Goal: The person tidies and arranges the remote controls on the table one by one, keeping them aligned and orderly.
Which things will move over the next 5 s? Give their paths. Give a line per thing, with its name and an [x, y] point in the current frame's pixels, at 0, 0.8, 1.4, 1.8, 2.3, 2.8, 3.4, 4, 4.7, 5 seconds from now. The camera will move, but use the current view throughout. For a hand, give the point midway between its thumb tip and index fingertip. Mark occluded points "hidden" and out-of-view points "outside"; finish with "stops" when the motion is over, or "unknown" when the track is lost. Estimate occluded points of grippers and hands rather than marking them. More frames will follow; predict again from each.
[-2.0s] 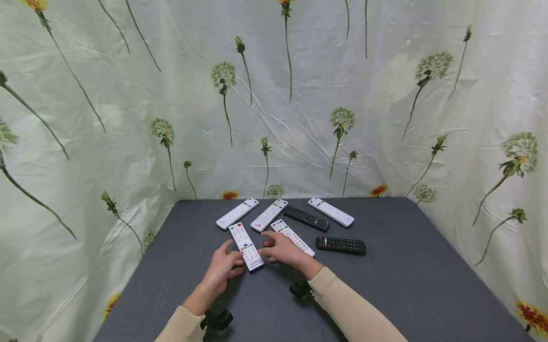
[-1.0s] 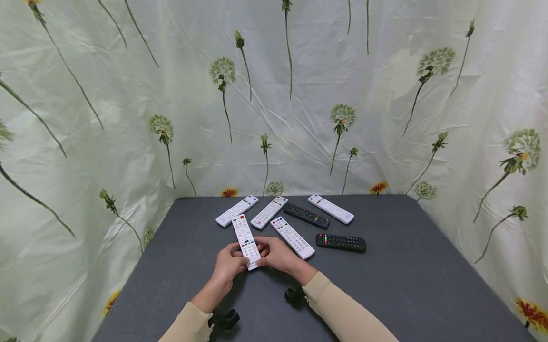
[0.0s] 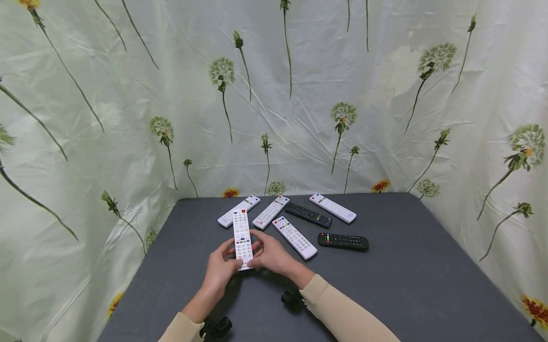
white remote control: [242, 238] [218, 244] [208, 257] [204, 260] stops
left hand: [234, 253] [208, 259] [197, 272] [192, 275] [190, 275] [190, 275] [190, 275] [192, 256] [210, 219] [215, 213]
right hand: [245, 249] [220, 253] [210, 267] [206, 271] [205, 270] [204, 270] [204, 270] [205, 264] [226, 235] [231, 229]

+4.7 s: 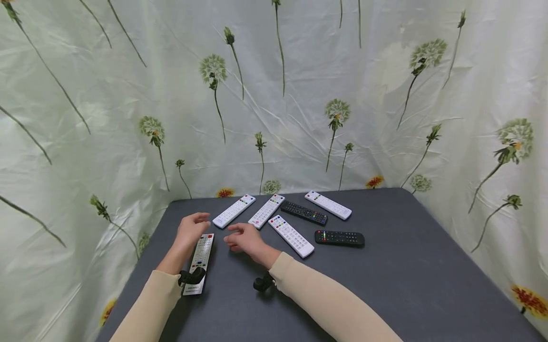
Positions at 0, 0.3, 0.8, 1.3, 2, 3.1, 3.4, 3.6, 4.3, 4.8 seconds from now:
white remote control: [234, 211] [234, 211] [234, 211] [235, 212] [238, 213] [238, 212] [239, 211] [239, 212] [231, 229] [230, 242]
left hand: [205, 221] [210, 214] [213, 218] [217, 218] [219, 221] [228, 221] [227, 219] [227, 219] [218, 209] [221, 215]
right hand: [222, 236] [227, 230] [231, 224] [230, 227] [227, 228] [236, 225] [237, 226] [238, 227] [233, 245] [232, 258]

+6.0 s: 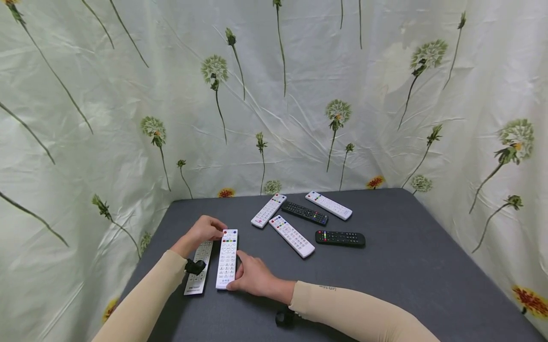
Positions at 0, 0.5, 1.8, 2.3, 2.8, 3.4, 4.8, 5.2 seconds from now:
left hand: [221, 233] [221, 233] [222, 236] [224, 231] [233, 219] [247, 214] [256, 225] [256, 226]
right hand: [228, 271] [227, 272] [228, 275] [229, 272] [242, 241] [263, 225] stops

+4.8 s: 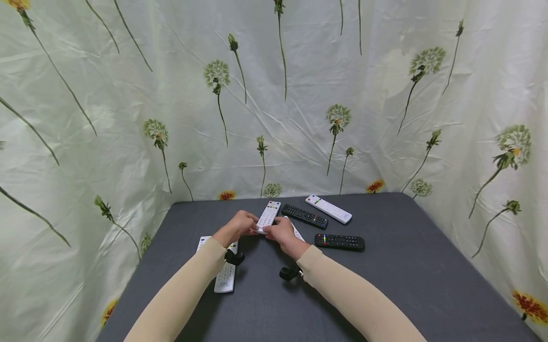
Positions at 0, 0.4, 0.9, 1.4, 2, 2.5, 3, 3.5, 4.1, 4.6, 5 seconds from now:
white remote control: [268, 217] [267, 217] [266, 221] [265, 224] [259, 238] [255, 248] [254, 256] [253, 261] stops
left hand: [256, 227] [256, 228] [256, 233] [254, 238] [249, 250] [247, 259] [246, 256] [243, 256] stops
right hand: [265, 224] [266, 225] [268, 230] [265, 234] [261, 248] [258, 258] [255, 266] [255, 270] stops

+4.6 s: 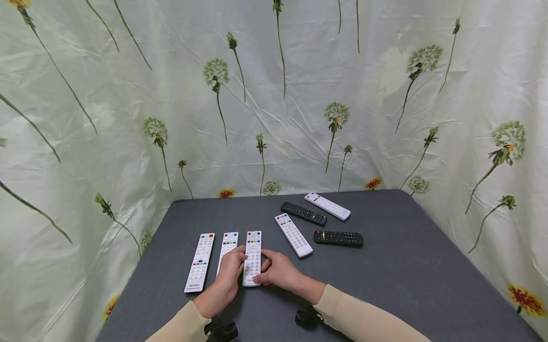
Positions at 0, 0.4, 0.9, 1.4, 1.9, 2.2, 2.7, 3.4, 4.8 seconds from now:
left hand: [242, 253] [242, 253] [241, 254] [242, 253] [243, 238] [255, 231] [274, 234] [289, 242] [282, 236]
right hand: [254, 267] [254, 268] [254, 267] [254, 266] [259, 250] [268, 239] [286, 227] [297, 236] [292, 231]

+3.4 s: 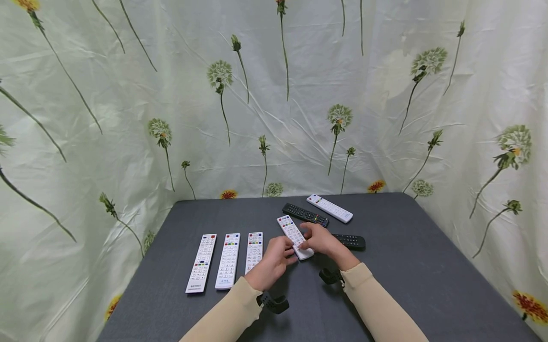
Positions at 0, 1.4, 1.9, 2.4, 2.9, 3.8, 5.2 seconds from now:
white remote control: [295, 237] [293, 230] [288, 232] [283, 237] [281, 245] [279, 256] [279, 260]
left hand: [291, 244] [284, 237] [281, 239] [277, 246] [271, 247] [272, 251] [272, 253]
right hand: [298, 238] [294, 233] [292, 231] [286, 237] [283, 242] [281, 250] [281, 256]

